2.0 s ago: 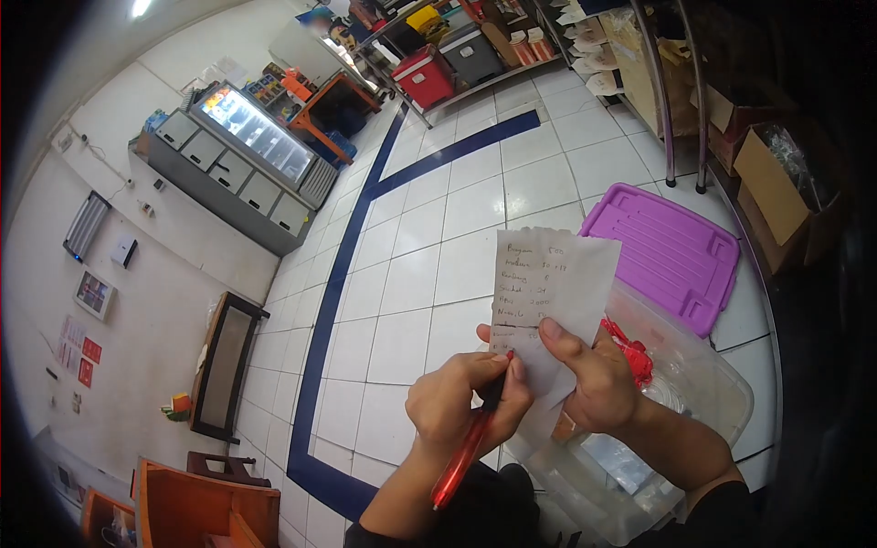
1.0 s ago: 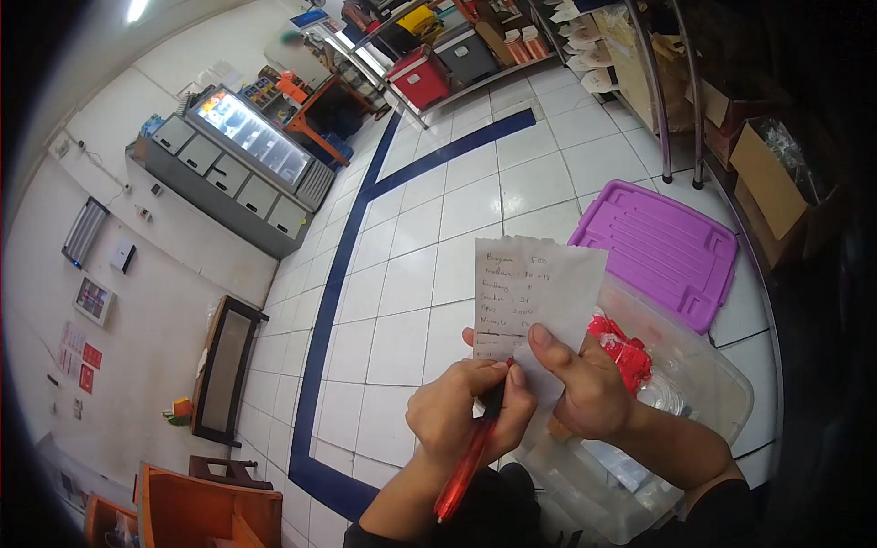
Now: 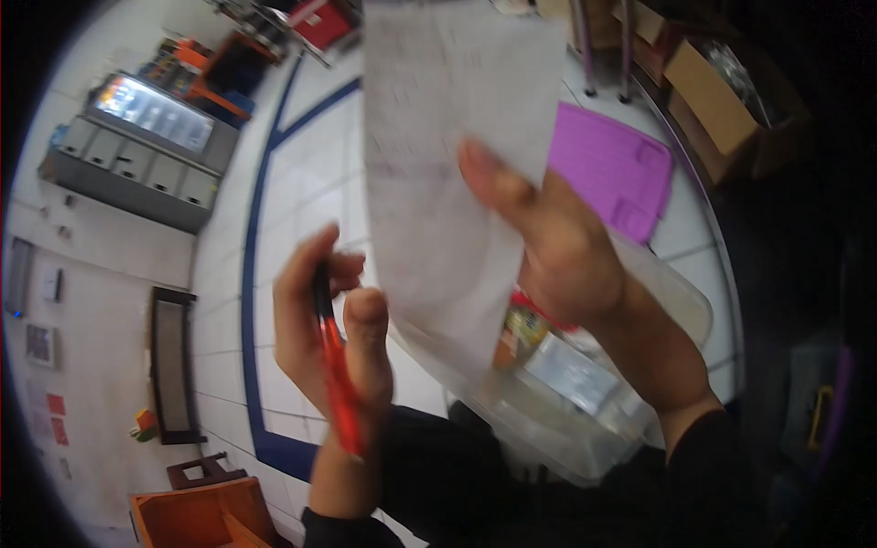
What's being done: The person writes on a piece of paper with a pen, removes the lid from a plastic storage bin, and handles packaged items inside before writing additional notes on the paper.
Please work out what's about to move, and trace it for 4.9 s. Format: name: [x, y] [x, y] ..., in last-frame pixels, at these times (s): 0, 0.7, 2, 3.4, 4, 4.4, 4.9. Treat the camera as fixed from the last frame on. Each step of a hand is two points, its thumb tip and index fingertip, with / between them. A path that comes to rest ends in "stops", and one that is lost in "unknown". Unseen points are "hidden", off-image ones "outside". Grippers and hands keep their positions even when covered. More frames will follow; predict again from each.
white paper with handwritten list: [449, 178] [367, 277] [413, 208] [419, 227] stops
red pen: [337, 363] [310, 351] [343, 340] [340, 383] [344, 386] [346, 389] [356, 399]
brown powder packet with white label: [504, 349] [497, 348] [564, 384] stops
left hand: [369, 286]/[335, 246] [341, 261]/[336, 249] [379, 261]/[372, 253] [372, 289]/[350, 291] [376, 293]/[353, 295] [385, 296]/[359, 297] [396, 303]/[367, 302]
right hand: [479, 151]/[415, 196] [518, 335]/[530, 323] [428, 200]/[392, 212] [430, 244]/[376, 246] [433, 245]/[376, 245] [434, 245]/[377, 244] [434, 250]/[382, 253]

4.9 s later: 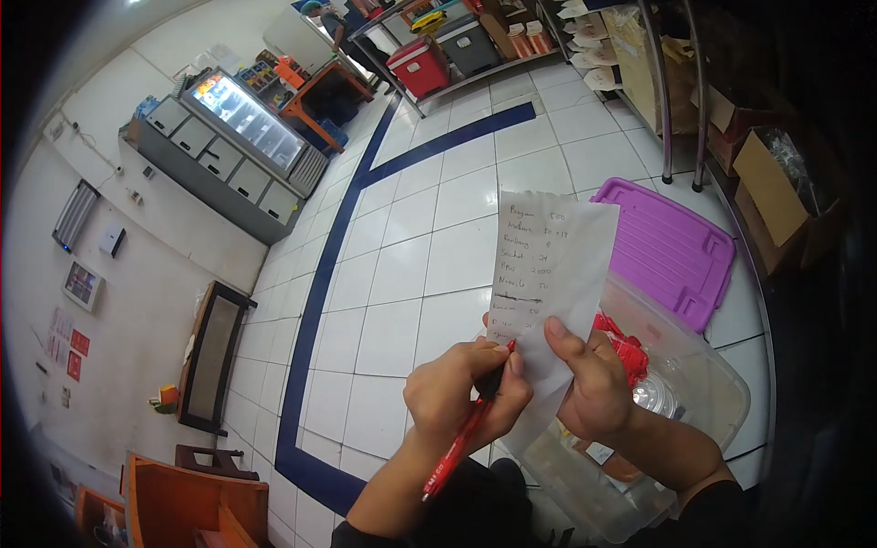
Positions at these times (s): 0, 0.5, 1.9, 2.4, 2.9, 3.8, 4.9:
white paper with handwritten list: [545, 301] [542, 298] [539, 291] [472, 299] [454, 312] [450, 310] [482, 294]
red pen: [465, 429] [473, 428] [437, 435] [424, 372] [417, 374] [407, 383] [422, 381]
red and white plastic packet: [625, 352] [625, 352] [625, 352] [625, 352] [625, 352] [580, 441] [602, 441]
green Nestea pouch: hidden hidden hidden [525, 367] [525, 367] [525, 367] [539, 403]
left hand: [514, 358]/[493, 353] [522, 358]/[502, 355] [487, 358]/[468, 340] [467, 304]/[452, 305] [451, 311]/[437, 306] [446, 316]/[433, 309] [472, 316]/[457, 311]
right hand: [554, 322]/[506, 316] [550, 325]/[502, 319] [554, 311]/[506, 314] [530, 334]/[522, 344] [584, 434]/[589, 422] [613, 423]/[606, 408] [559, 452]/[554, 450]

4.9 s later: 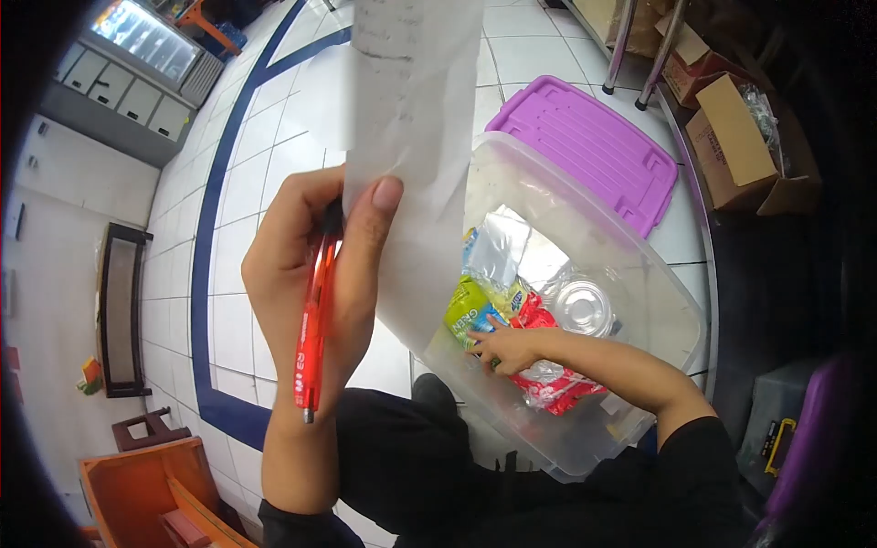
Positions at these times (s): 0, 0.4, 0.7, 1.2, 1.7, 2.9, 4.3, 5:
white paper with handwritten list: [415, 151] [430, 139] [473, 122] [459, 167] [432, 174] [422, 165] [485, 171] [510, 192]
red pen: [315, 315] [313, 333] [355, 329] [338, 323] [330, 304] [313, 321] [369, 316] [383, 304]
red and white plastic packet: [551, 367] [551, 367] [551, 367] [551, 367] [551, 367] [544, 377] [534, 363] [587, 391]
silver foil pouch: [537, 258] [537, 258] [537, 258] [530, 262] [527, 254] [510, 326] [506, 317] [613, 317]
left hand: [397, 188]/[368, 185] [403, 196]/[371, 199] [450, 196]/[409, 200] [440, 201]/[393, 197] [426, 189]/[389, 186] [397, 204]/[371, 202] [453, 216]/[429, 224] [489, 220]/[451, 218]
right hand: [496, 370]/[489, 368] [489, 306]/[505, 282] [497, 284]/[495, 265] [525, 268]/[539, 246] [554, 263]/[538, 249] [523, 330]/[527, 337] [527, 322]/[519, 335] [599, 250]/[601, 221]

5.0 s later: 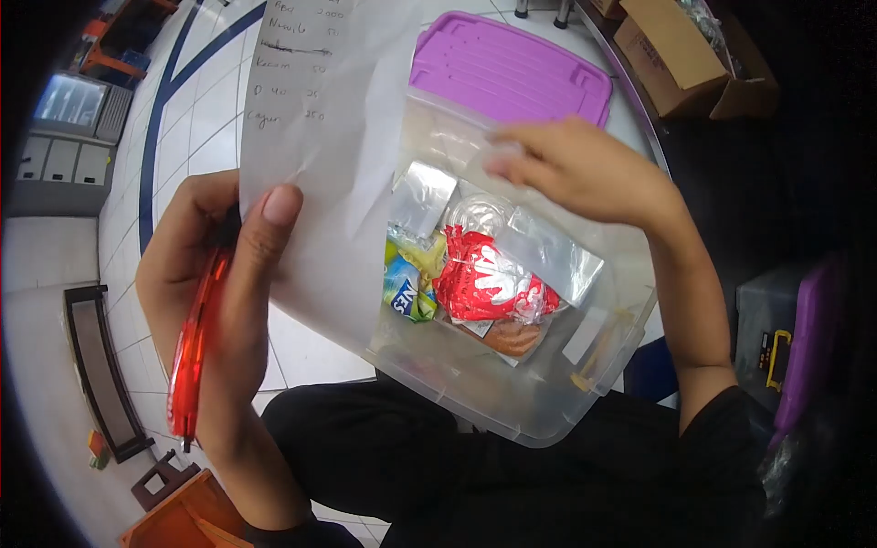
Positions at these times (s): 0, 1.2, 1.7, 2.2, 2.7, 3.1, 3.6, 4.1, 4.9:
white paper with handwritten list: [326, 144] [288, 71] [226, 94] [237, 87] [235, 82] [274, 86] [277, 81] [255, 126] [244, 126]
red pen: [200, 336] [269, 494] [262, 514] [275, 522] [274, 514] [245, 478] [212, 468] [182, 469] [192, 476]
left hand: [288, 193]/[270, 201] [292, 304]/[224, 304] [259, 316]/[188, 327] [278, 324]/[203, 336] [295, 318]/[214, 339] [291, 315]/[214, 314] [238, 306]/[172, 292] [146, 277]/[131, 301] [157, 282]/[134, 308]
right hand: [506, 181]/[508, 145] [276, 70]/[221, 88] [198, 82]/[168, 115] [193, 87]/[172, 116] [193, 86]/[169, 114] [226, 123]/[187, 120] [241, 104]/[203, 106] [231, 130]/[184, 120] [237, 101]/[166, 147]

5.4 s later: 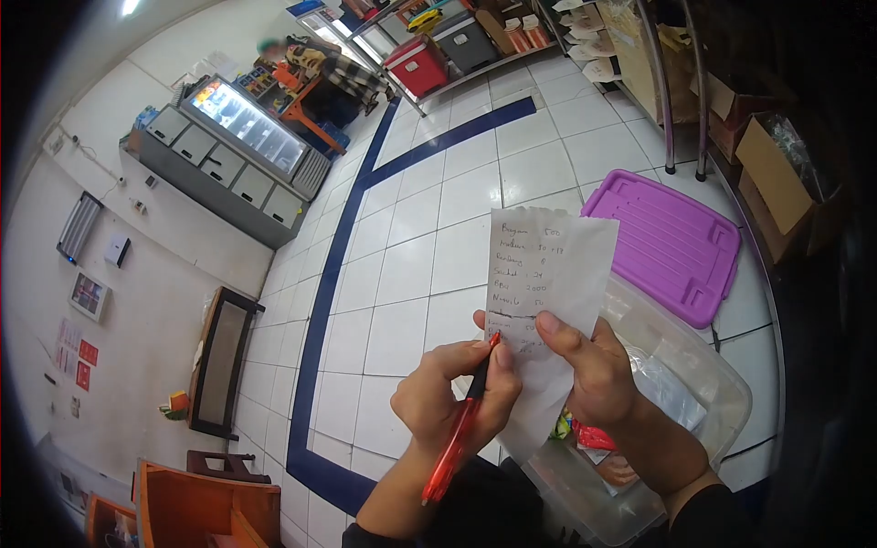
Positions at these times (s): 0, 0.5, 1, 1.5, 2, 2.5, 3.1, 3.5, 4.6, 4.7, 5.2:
white paper with handwritten list: [543, 315] [541, 315] [541, 316] [537, 314] [537, 316] [539, 313] [558, 286] stops
red pen: [458, 429] [458, 431] [469, 436] [472, 440] [470, 438] [477, 439] [465, 430] [460, 431] [468, 428] stops
left hand: [494, 349]/[474, 351] [504, 353]/[482, 352] [517, 359]/[496, 359] [519, 367]/[496, 360] [516, 360]/[495, 358] [521, 363]/[498, 358] [511, 357]/[490, 354] [499, 350]/[479, 351] [515, 352]/[496, 352] stops
right hand: [546, 320]/[505, 290] [547, 315]/[497, 303] [549, 314]/[499, 304] [537, 329]/[503, 302] [537, 331]/[503, 306] [542, 326]/[505, 305] [563, 289]/[513, 279] [564, 295]/[518, 278] [566, 292]/[518, 286] stops

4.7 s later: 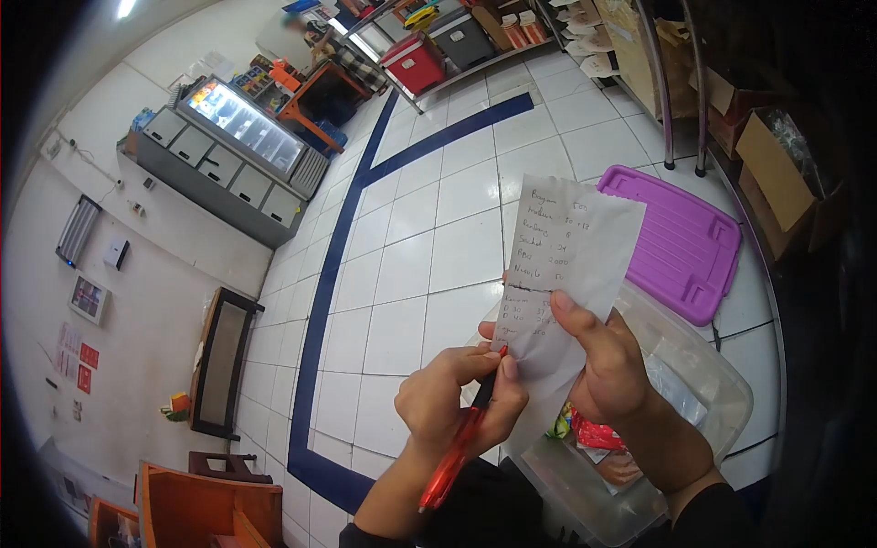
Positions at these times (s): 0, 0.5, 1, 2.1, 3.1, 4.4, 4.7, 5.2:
red pen: [460, 436] [461, 438] [459, 425] [469, 445] [482, 449] [450, 438] [448, 442] [456, 437]
left hand: [509, 356]/[491, 358] [510, 359]/[493, 360] [502, 359]/[484, 356] [513, 365]/[495, 367] [533, 370]/[512, 371] [495, 358]/[471, 358] [495, 361]/[473, 362] [506, 358]/[483, 361]
right hand: [562, 295]/[511, 290] [566, 293]/[512, 293] [552, 306]/[509, 292] [555, 297]/[502, 304] [552, 310]/[514, 289] stops

